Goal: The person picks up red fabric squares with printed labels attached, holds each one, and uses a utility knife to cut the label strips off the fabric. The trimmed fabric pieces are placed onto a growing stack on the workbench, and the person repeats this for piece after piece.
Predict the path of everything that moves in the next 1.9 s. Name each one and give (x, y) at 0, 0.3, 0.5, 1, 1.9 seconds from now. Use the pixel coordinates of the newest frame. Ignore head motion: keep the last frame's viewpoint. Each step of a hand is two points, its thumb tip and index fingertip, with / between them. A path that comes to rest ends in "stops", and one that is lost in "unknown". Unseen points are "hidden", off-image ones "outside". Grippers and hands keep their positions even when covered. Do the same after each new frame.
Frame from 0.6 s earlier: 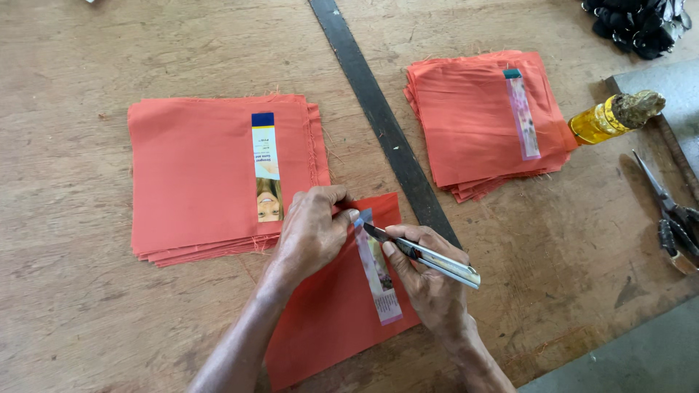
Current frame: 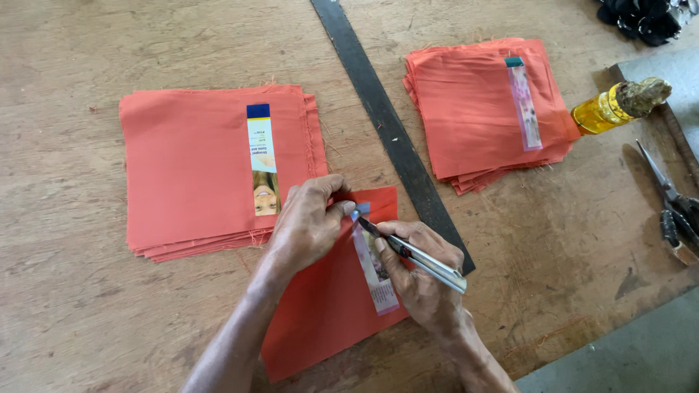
silver utility knife: (416, 255) (419, 253) (418, 249) (422, 262) (428, 273)
left hand: (350, 204)/(346, 202) (349, 205)/(346, 202) (354, 204)/(349, 194) (355, 207)/(354, 190) (349, 210)/(357, 207)
right hand: (377, 239)/(382, 224) (378, 237)/(383, 224) (377, 236)/(381, 221) (383, 244)/(389, 233) (381, 255)/(390, 241)

